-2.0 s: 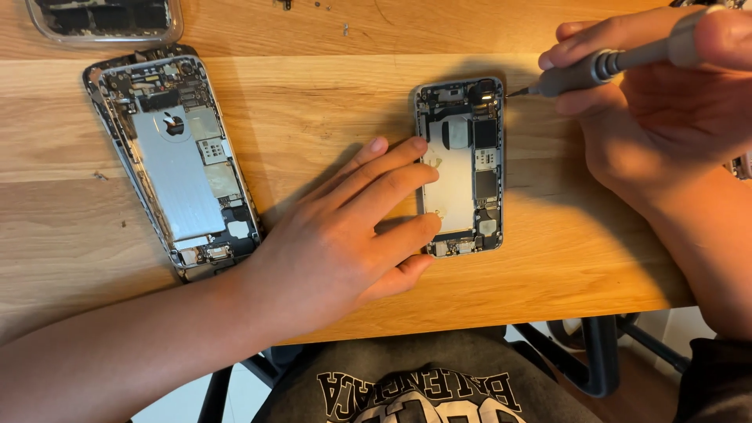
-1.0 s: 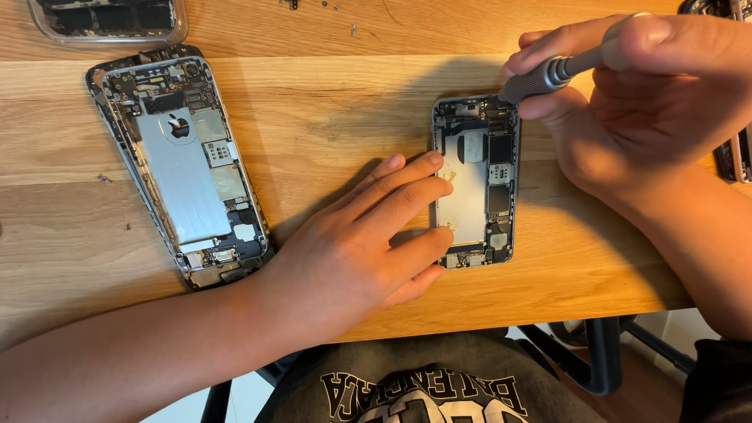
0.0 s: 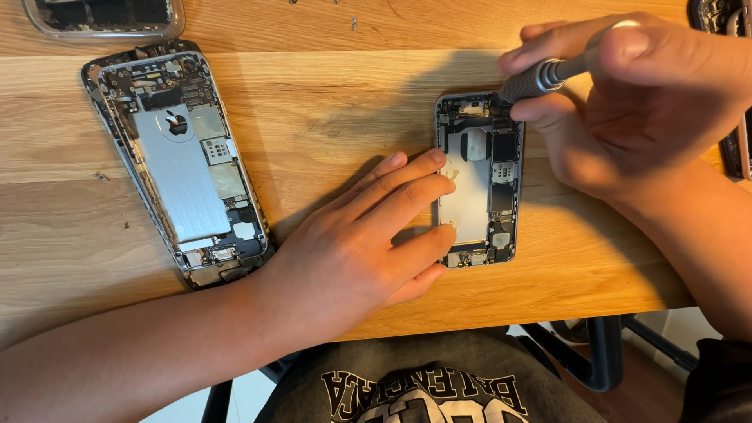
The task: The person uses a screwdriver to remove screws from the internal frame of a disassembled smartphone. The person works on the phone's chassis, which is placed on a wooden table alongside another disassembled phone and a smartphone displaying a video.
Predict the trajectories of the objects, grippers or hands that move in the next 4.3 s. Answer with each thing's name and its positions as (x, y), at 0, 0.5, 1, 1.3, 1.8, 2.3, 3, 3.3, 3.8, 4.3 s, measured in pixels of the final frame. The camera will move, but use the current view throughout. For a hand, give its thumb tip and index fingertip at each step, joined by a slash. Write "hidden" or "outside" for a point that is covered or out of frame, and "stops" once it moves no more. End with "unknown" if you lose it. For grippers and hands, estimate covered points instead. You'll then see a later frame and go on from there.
silver precision screwdriver: (559, 72) (565, 70) (565, 67) (564, 72) (568, 75) (598, 79) (595, 76) (594, 73) (593, 75) (591, 93)
right hand: (527, 84)/(617, 32) (543, 71)/(626, 29) (545, 69)/(636, 36) (542, 72)/(628, 34) (543, 76)/(637, 33) (566, 79)/(674, 50) (558, 82)/(668, 39) (552, 84)/(662, 40) (552, 84)/(664, 42) (571, 111)/(662, 70)

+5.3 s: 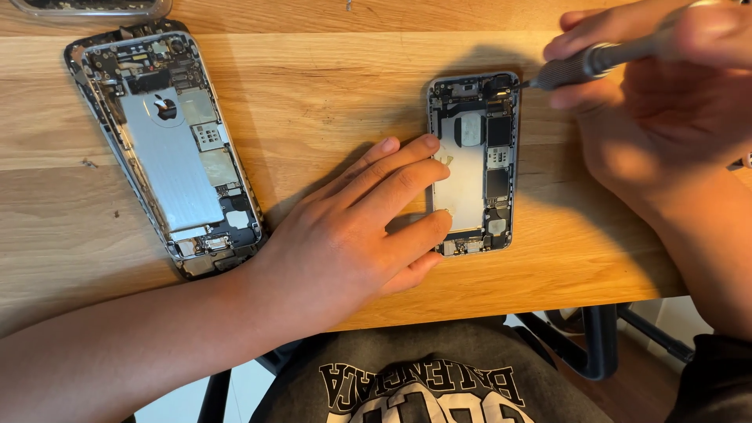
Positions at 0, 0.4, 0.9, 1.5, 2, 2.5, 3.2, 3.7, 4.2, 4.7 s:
silver precision screwdriver: (607, 58) (550, 160) (495, 183) (538, 150) (530, 152) (526, 154) (525, 167) (529, 171) (537, 167) (606, 123)
open phone chassis with black chips: (472, 163) (463, 149) (463, 139) stops
left hand: (433, 236)/(425, 224) (429, 245)/(431, 195) (432, 239)/(419, 194) (434, 212)/(425, 206) (442, 209)/(423, 214) (439, 210)/(431, 206) (436, 207)/(432, 201) (436, 207)/(434, 201) (439, 212)/(437, 201) (427, 222)/(428, 217)
right hand: (565, 71)/(680, 20) (562, 194)/(579, 133) (507, 209)/(528, 169) (518, 182)/(613, 89) (512, 185)/(602, 96) (512, 191)/(592, 102) (507, 195)/(594, 116) (510, 198)/(596, 125) (515, 194)/(592, 120) (579, 160)/(571, 111)

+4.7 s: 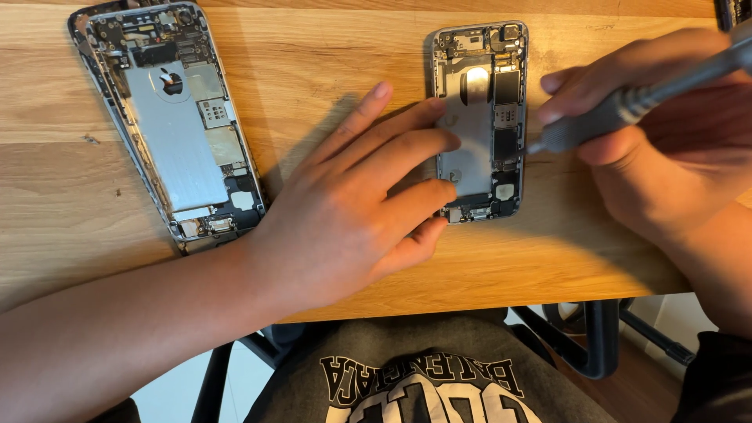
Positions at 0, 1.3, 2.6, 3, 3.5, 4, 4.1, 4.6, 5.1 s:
silver precision screwdriver: (631, 105) (524, 167) (577, 159) (601, 103) (624, 51) (541, 2) (535, 15) (524, 24) (514, 36)
open phone chassis with black chips: (479, 122) (458, 96) (459, 93) (456, 93) (483, 146) stops
left hand: (439, 207)/(441, 201) (424, 189)/(419, 179) (421, 184)/(422, 176) (422, 183)/(423, 180) (440, 219)/(434, 219) (449, 216)/(433, 222) stops
right hand: (602, 142)/(593, 93) (529, 204)/(570, 141) (561, 189)/(628, 142) (585, 141)/(680, 43) (585, 87)/(605, 27) (519, 26)/outside (513, 42)/outside (507, 55)/outside (496, 74)/outside

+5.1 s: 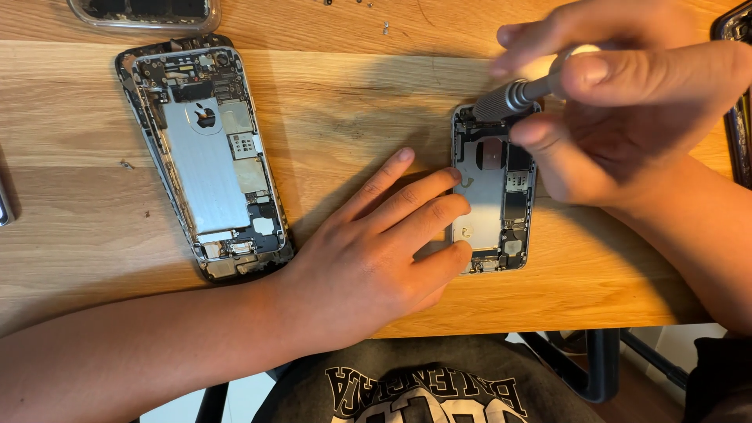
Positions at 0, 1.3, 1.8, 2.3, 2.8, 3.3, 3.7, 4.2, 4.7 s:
silver precision screwdriver: (523, 93) (520, 46) (531, 41) (704, 147) outside outside outside (585, 210) (538, 229)
open phone chassis with black chips: (493, 188) (499, 201) (499, 195) (505, 205) (510, 190) (494, 191) (237, 177) (211, 170) (214, 174)
open phone chassis with yellow stains: hidden outside outside outside outside outside outside (539, 168) (488, 197)
left hand: (457, 248)/(444, 253) (462, 185)/(462, 188) (452, 189)/(463, 178) (492, 233)/(490, 182) (502, 283)/(583, 124) (477, 299)/(570, 129) (269, 281)/(266, 79) (237, 283)/(248, 93) (295, 286)/(297, 116)
right hand: (505, 120)/(571, 57) (535, 25)/(537, 34) (560, 12)/(570, 9) (706, 161)/(751, 97) outside (727, 137)/outside (737, 151)/outside (511, 222)/(613, 202) (475, 246)/(563, 177)

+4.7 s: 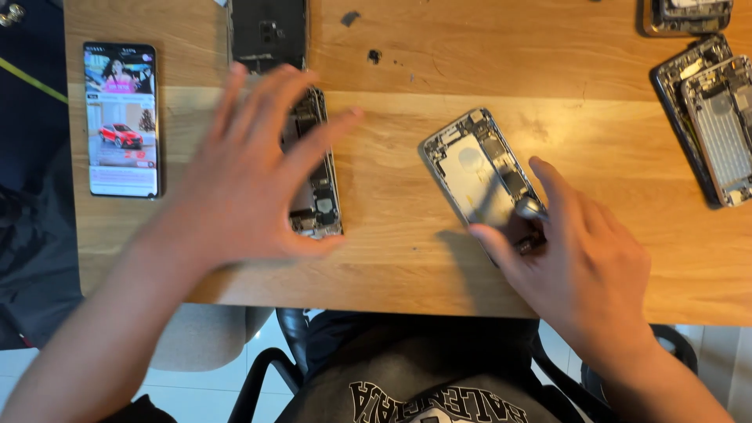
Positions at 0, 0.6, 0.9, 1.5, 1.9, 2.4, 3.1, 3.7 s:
silver precision screwdriver: (525, 209) (531, 305) (542, 273) (612, 150) (547, 81) (536, 80) (525, 99) (523, 103)
left hand: (345, 243)/(360, 116) (460, 279)/(456, 281) (478, 282)/(499, 266) (484, 260)/(489, 231) (477, 262)/(463, 241) (462, 257)/(468, 241) (451, 253)/(459, 244) (452, 252)/(451, 245)
right hand: (479, 227)/(539, 169) (560, 332)/(595, 313) (533, 289)/(570, 268) (579, 170)/(673, 112) (518, 106)/(589, 47) (515, 103)/(581, 55) (511, 115)/(556, 71) (506, 126)/(551, 80)

